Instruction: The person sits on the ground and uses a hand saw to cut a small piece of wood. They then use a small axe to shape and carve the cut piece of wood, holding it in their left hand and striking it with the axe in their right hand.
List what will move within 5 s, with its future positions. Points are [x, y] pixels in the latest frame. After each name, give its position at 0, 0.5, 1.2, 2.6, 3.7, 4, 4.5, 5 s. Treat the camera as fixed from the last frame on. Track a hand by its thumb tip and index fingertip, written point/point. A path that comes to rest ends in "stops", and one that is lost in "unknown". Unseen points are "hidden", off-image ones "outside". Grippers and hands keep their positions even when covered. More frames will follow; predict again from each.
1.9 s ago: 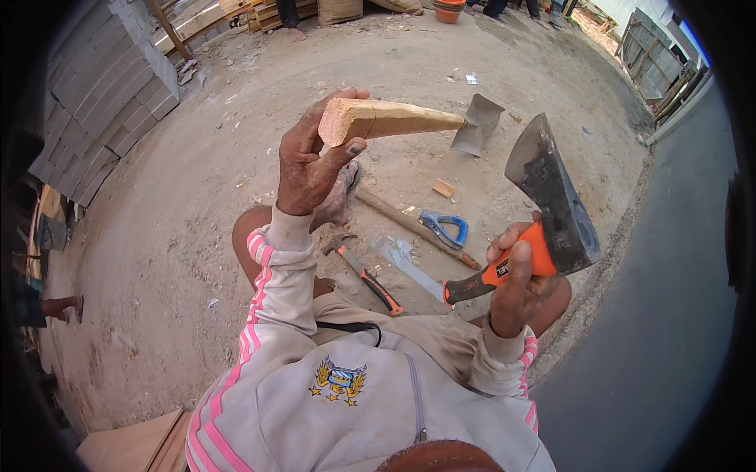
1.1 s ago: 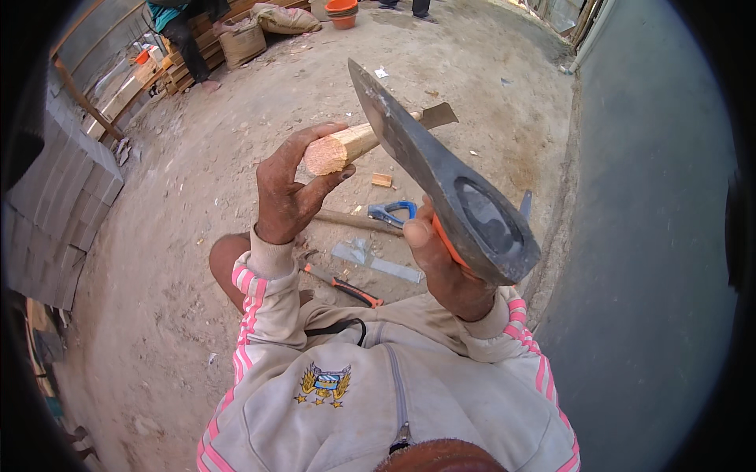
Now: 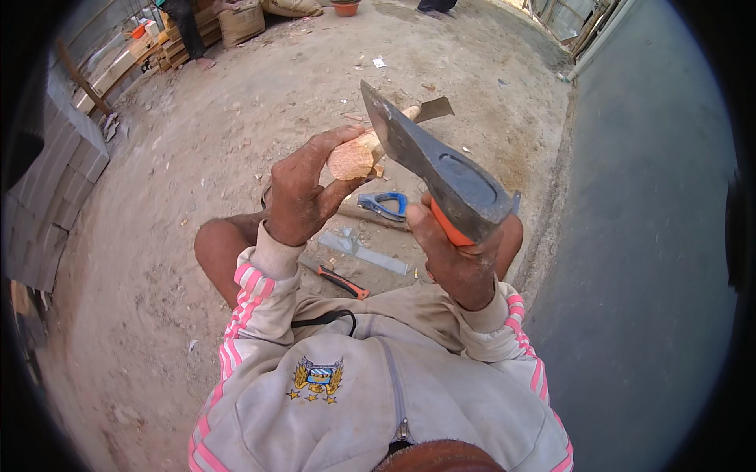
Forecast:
axe with orange and black handle: [446, 179] [532, 222] [514, 211] [488, 202] [473, 185] [486, 199] [460, 182] [432, 176]
hoe with pale wooden handle: [370, 144] [385, 138] [384, 136] [386, 136] [387, 138] [387, 135] [386, 140] [369, 135]
left hand: [369, 172]/[357, 129] [373, 176]/[362, 133] [373, 175]/[360, 134] [380, 174]/[368, 134] [384, 178]/[370, 137] [384, 178]/[371, 136] [386, 180]/[373, 139] [369, 162]/[353, 126]
right hand: [412, 224]/[430, 193] [433, 239]/[437, 211] [420, 236]/[436, 222] [415, 222]/[433, 201] [418, 212]/[433, 193] [419, 217]/[431, 200] [416, 212]/[429, 197] [401, 210]/[414, 195]

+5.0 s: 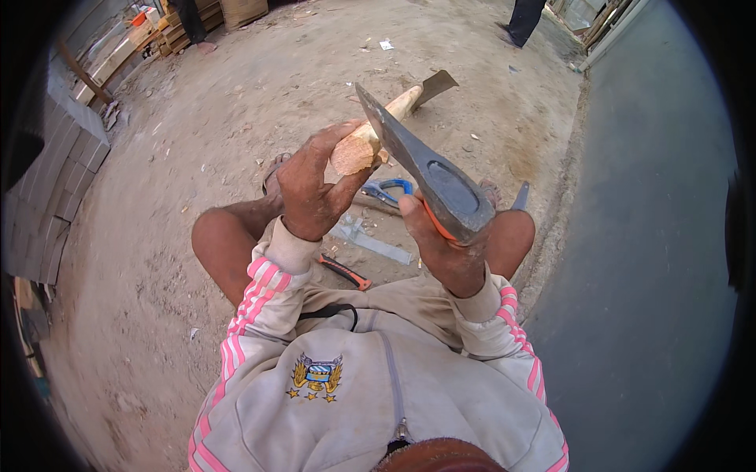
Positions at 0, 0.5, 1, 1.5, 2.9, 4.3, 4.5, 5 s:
axe with orange and black handle: [435, 183] [480, 202] [432, 175] [481, 199] [473, 193] [466, 194] [438, 189] [472, 194]
hoe with pale wooden handle: [370, 136] [369, 132] [375, 141] [378, 141] [377, 133] [381, 137] [405, 119] [396, 138]
left hand: [370, 163]/[353, 128] [369, 163]/[350, 130] [375, 171]/[358, 134] [378, 174]/[363, 137] [371, 169]/[354, 130] [378, 169]/[359, 132] [382, 168]/[362, 131] [390, 177]/[373, 138]
right hand: [401, 218]/[415, 202] [405, 224]/[420, 210] [409, 220]/[423, 205] [419, 225]/[433, 211] [416, 213]/[429, 201] [418, 217]/[435, 192] [411, 220]/[427, 199] [421, 230]/[436, 207]

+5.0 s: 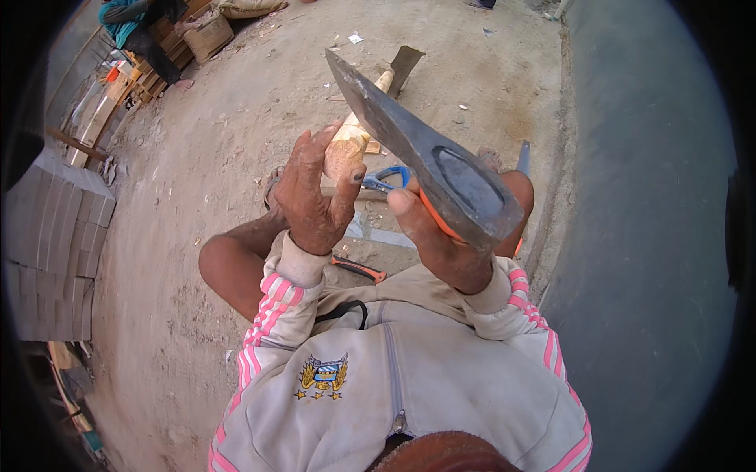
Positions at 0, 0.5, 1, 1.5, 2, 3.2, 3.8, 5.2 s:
axe with orange and black handle: [437, 168] [457, 185] [419, 170] [470, 182] [421, 166] [443, 154] [437, 181] [440, 192]
hoe with pale wooden handle: [353, 130] [359, 124] [366, 114] [352, 136] [352, 158] [343, 148] [366, 158] [387, 121]
left hand: [357, 170]/[331, 135] [360, 167]/[334, 131] [363, 180]/[337, 141] [362, 185]/[335, 145] [372, 198]/[341, 153] [349, 203]/[321, 161] [369, 207]/[349, 153] [390, 190]/[356, 135]
right hand: [391, 216]/[401, 190] [396, 198]/[406, 177] [400, 213]/[406, 185] [403, 215]/[407, 195] [404, 208]/[407, 183] [419, 194]/[427, 165] [404, 215]/[408, 196] [418, 241]/[428, 204]

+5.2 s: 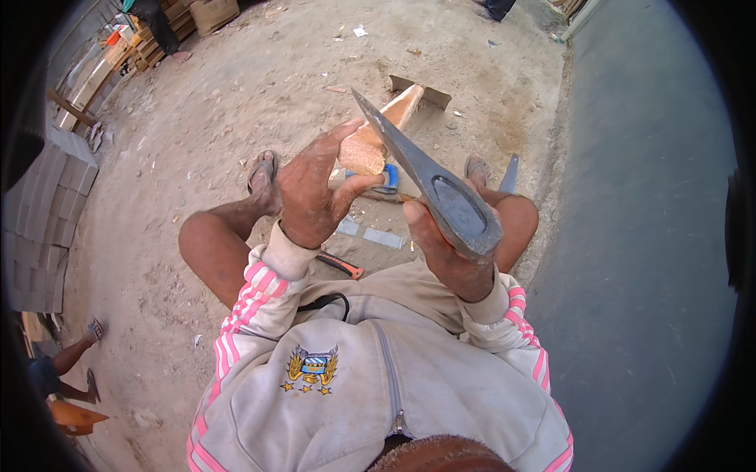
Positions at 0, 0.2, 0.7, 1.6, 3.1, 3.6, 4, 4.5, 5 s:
axe with orange and black handle: [439, 195] [502, 223] [450, 191] [511, 225] [459, 208] [448, 199] [474, 204] [470, 217] [485, 223]
hoe with pale wooden handle: [392, 116] [381, 130] [379, 135] [387, 139] [386, 153] [401, 124] [396, 150] [401, 138] [407, 146]
left hand: [385, 187]/[358, 126] [382, 187]/[353, 129] [392, 191]/[363, 130] [390, 206]/[364, 145] [391, 209]/[370, 147] [397, 206]/[377, 145] [402, 210]/[383, 148] [397, 193]/[384, 128] [405, 204]/[395, 139]
right hand: [411, 243]/[425, 206] [412, 232]/[430, 208] [413, 219]/[431, 206] [431, 238]/[444, 226] [421, 231]/[436, 209] [421, 230]/[435, 216] [427, 225]/[446, 212] [426, 240]/[448, 222] [431, 235]/[454, 212]

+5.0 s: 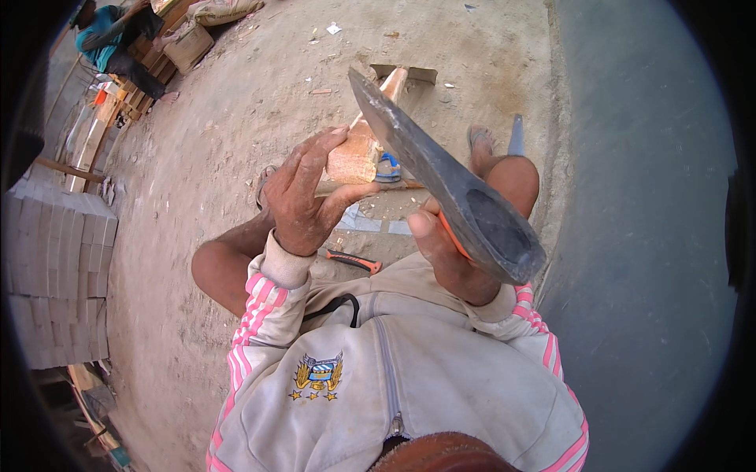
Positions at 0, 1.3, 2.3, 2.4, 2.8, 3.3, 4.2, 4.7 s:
axe with orange and black handle: [455, 198] [495, 190] [446, 168] [457, 168] [426, 175] [517, 230] [479, 203] [512, 226]
hoe with pale wooden handle: [360, 137] [392, 115] [266, 131] [273, 130] [327, 143] [417, 150] [404, 138] [406, 139]
left hand: [376, 195]/[343, 134] [393, 174]/[363, 113] [213, 176]/[208, 166] [226, 176]/[215, 159] [324, 174]/[298, 129] [395, 186]/[388, 145] [408, 171]/[393, 125] [399, 171]/[381, 128]
right hand: [399, 222]/[414, 194] [425, 208]/[443, 196] [414, 184]/[420, 165] [421, 183]/[424, 161] [383, 232]/[402, 173] [442, 245]/[464, 226] [433, 227]/[453, 210] [434, 241]/[455, 222]

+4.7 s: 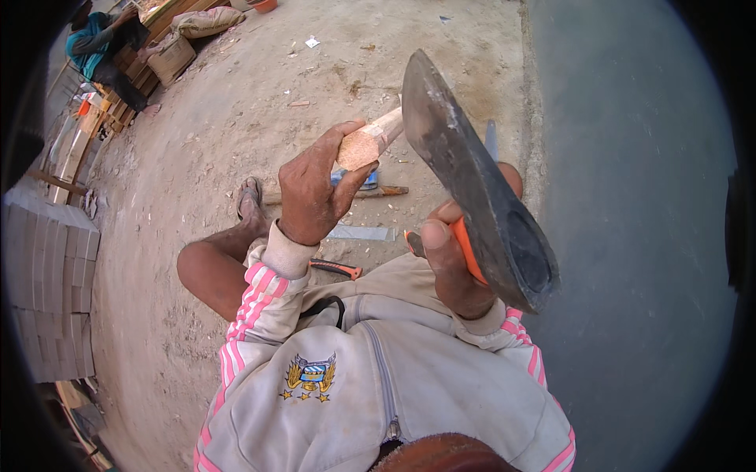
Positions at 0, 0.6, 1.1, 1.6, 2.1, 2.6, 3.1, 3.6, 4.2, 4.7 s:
axe with orange and black handle: [482, 201] [437, 182] [483, 204] [437, 183] [468, 194] [423, 179] [441, 184] [439, 177] [427, 182] [446, 174]
hoe with pale wooden handle: [380, 132] [374, 142] [385, 130] [371, 143] [375, 138] [371, 147] [382, 142] [375, 149] [371, 148] [375, 138]
left hand: [375, 163]/[357, 122] [380, 170]/[361, 130] [381, 164]/[364, 128] [367, 172]/[355, 137] [366, 179]/[354, 141] [372, 180]/[360, 141] [380, 185]/[368, 143] [372, 187]/[362, 147] stops
right hand: [410, 220]/[429, 200] [402, 204]/[416, 193] [407, 209]/[423, 191] [402, 204]/[415, 199] [398, 208]/[410, 193] [393, 209]/[405, 197] [402, 202]/[415, 197] [401, 209]/[412, 204] [395, 212]/[408, 203] [393, 200]/[406, 192]

